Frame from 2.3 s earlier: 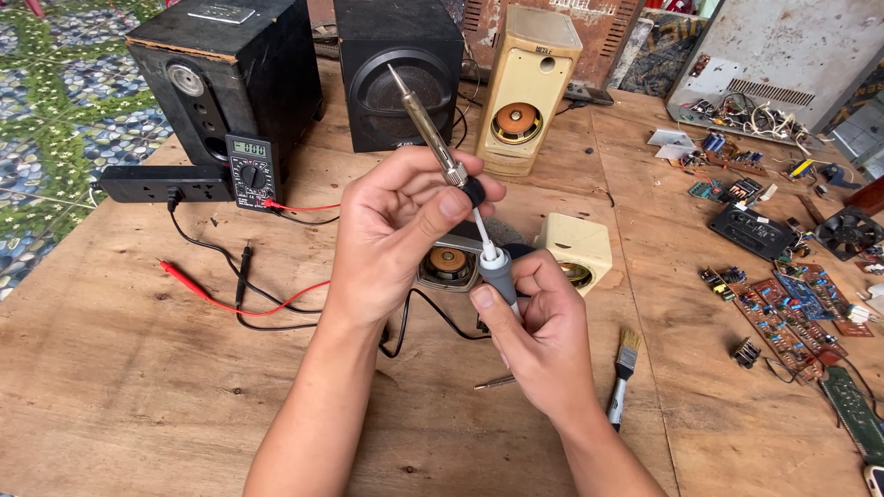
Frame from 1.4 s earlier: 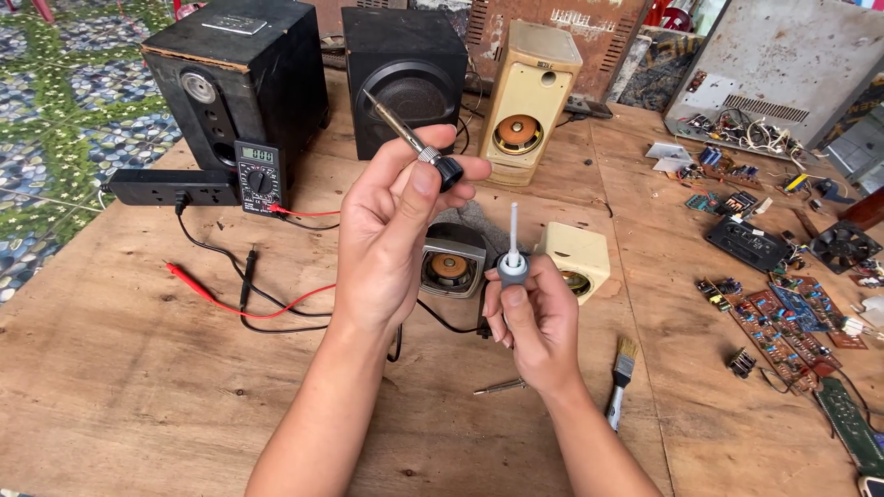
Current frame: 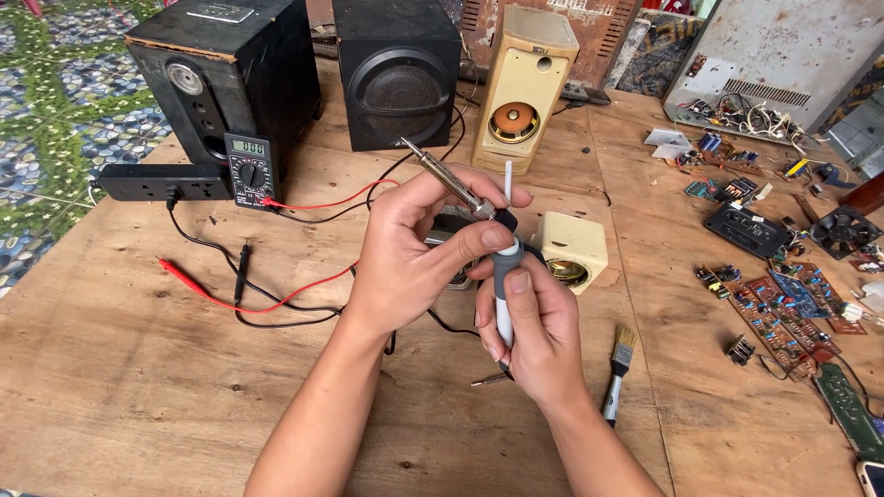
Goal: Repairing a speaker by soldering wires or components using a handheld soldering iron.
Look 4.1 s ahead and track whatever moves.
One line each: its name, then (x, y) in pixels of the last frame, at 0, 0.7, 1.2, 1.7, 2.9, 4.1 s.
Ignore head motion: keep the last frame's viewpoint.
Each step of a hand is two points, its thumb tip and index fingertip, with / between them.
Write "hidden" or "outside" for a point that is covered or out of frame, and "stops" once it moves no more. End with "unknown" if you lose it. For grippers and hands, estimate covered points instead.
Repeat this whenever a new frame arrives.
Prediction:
grey and white soldering iron handle: (504, 283) (496, 286) (488, 289) (486, 302) (433, 400) (449, 389)
metal soldering iron barrel with tip and black collar: (453, 182) (445, 205) (446, 215) (445, 239) (183, 245) (205, 245)
left hand: (506, 226)/(498, 207) (513, 244)/(493, 212) (518, 253)/(492, 216) (515, 293)/(496, 250) (220, 363)/(279, 265) (249, 373)/(300, 270)
right hand: (512, 275)/(474, 279) (494, 286)/(474, 290) (503, 288)/(467, 319) (488, 297)/(473, 267) (406, 417)/(452, 395) (421, 407)/(472, 382)

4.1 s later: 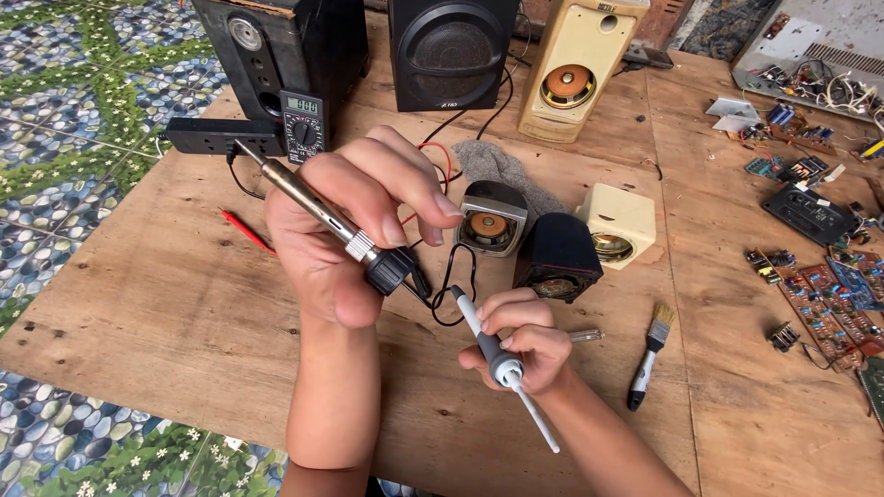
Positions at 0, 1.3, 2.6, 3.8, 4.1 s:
grey and white soldering iron handle: (492, 349) (496, 350) (518, 279) (539, 271) (552, 267)
metal soldering iron barrel with tip and black collar: (318, 208) (327, 209) (459, 118) (519, 161) (543, 186)
left hand: (359, 321)/(389, 234) (364, 321)/(395, 236) (455, 131)/(489, 144) (547, 204)/(536, 205) (577, 237)/(559, 229)
right hand: (465, 364)/(514, 345) (468, 363)/(519, 344) (525, 292)/(492, 286) (542, 284)/(509, 279) (556, 279)/(544, 316)

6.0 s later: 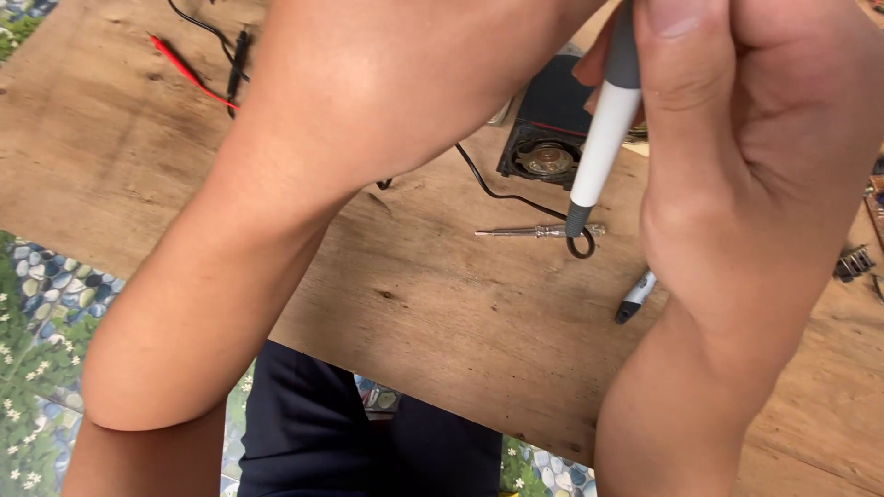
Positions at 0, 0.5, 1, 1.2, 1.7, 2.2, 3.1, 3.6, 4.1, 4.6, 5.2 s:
grey and white soldering iron handle: (616, 104) (655, 99) (595, 101) outside (588, 15) (567, 82) (528, 39) (554, 8) (563, 4) (512, 72) (544, 51)
right hand: (669, 36)/(622, 92) (691, 27)/(643, 82) outside outside (604, 0)/(559, 30) (622, 5)/(528, 96) (542, 24)/(478, 79) (545, 4)/(521, 83) (549, 4)/(517, 73) (529, 59)/(486, 141) (565, 27)/(513, 100)

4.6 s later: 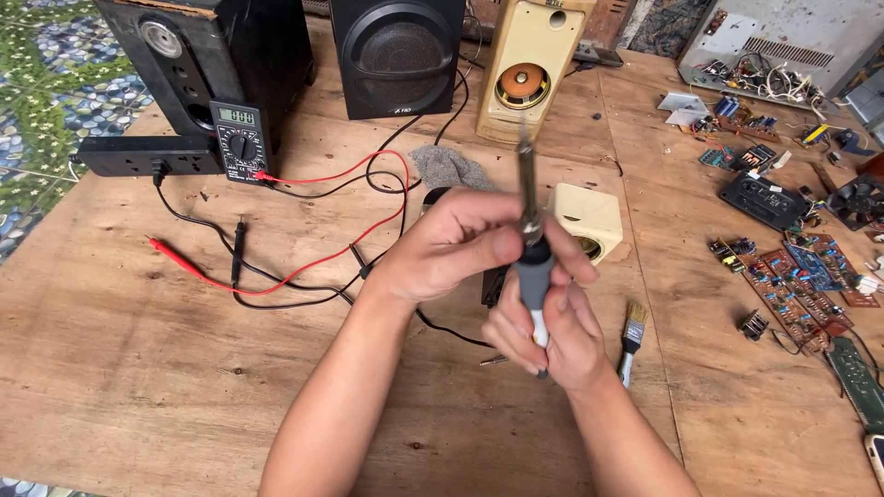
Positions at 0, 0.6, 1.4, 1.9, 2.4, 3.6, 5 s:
grey and white soldering iron handle: (535, 297) (546, 276) (527, 307) (528, 278) (541, 241) (542, 245) (553, 231)
metal soldering iron barrel with tip and black collar: (529, 186) (563, 152) (504, 210) (494, 174) (528, 153) (467, 201) (524, 164)
left hand: (524, 245)/(568, 253) (566, 223)/(544, 230) (512, 278)/(544, 258) (519, 237)/(543, 219) (556, 201)/(542, 208) (532, 188)/(490, 242) (544, 180)/(568, 148)
right hand: (554, 300)/(519, 334) (562, 270)/(526, 300) (550, 294)/(499, 305) (539, 278)/(501, 294) (530, 240)/(531, 229) (515, 247)/(543, 237) (549, 235)/(528, 240)

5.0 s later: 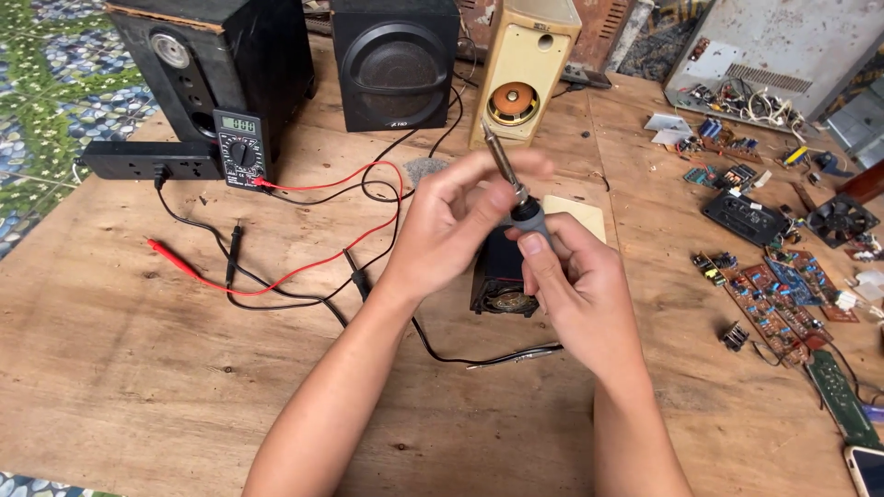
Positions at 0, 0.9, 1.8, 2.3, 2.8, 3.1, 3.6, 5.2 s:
grey and white soldering iron handle: (535, 232) (520, 246) (522, 243) (525, 240) (536, 257) (536, 258) (547, 260) (597, 280)
metal soldering iron barrel with tip and black collar: (504, 166) (512, 185) (510, 180) (517, 180) (499, 188) (505, 191) (514, 180) (625, 156)
left hand: (522, 180)/(545, 153) (515, 186)/(533, 184) (527, 191)/(529, 172) (520, 191)/(550, 167) (540, 223)/(496, 234) (538, 222)/(502, 241) (542, 215)/(507, 229) outside
right hand: (531, 236)/(512, 241) (526, 246)/(484, 268) (514, 244)/(490, 263) (513, 243)/(498, 258) (508, 257)/(547, 249) (510, 252)/(538, 253) (519, 249)/(525, 235) (624, 239)/(616, 226)

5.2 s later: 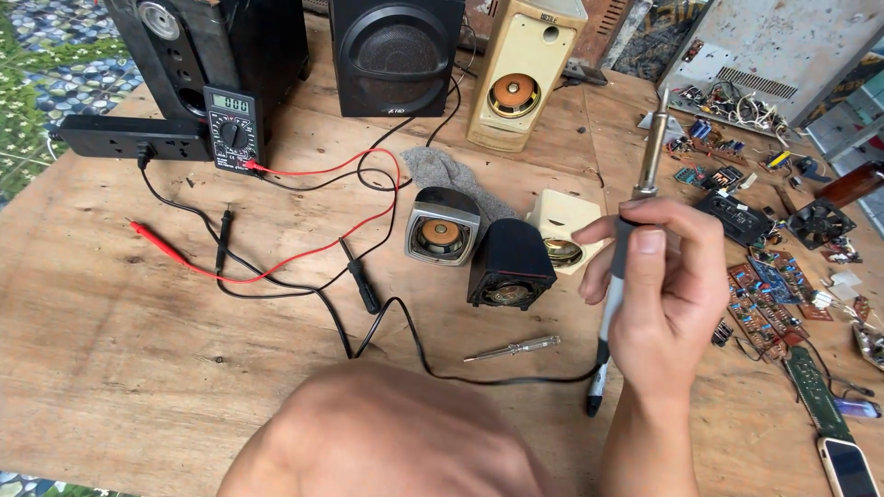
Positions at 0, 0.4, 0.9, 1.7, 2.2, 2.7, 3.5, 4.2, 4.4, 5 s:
grey and white soldering iron handle: (617, 273) (675, 267) (650, 364) (608, 392) (605, 382) (605, 378) (588, 369) (586, 377) (580, 373) (594, 378)
metal soldering iron barrel with tip and black collar: (652, 149) (836, 240) (659, 254) (550, 318) (550, 308) stops
left hand: outside/(425, 492) outside outside (491, 298)/(526, 249) (495, 276)/(534, 253) (497, 275)/(535, 251) (502, 274)/(533, 251) (499, 282)/(535, 251) stops
right hand: (648, 232)/(638, 219) (696, 254)/(798, 253) (636, 316)/(664, 295) (568, 336)/(558, 331) (573, 326)/(558, 323) (577, 320)/(560, 319) (559, 315)/(546, 308) (555, 318)/(536, 319) (553, 317)/(533, 316) (564, 322)/(541, 324)

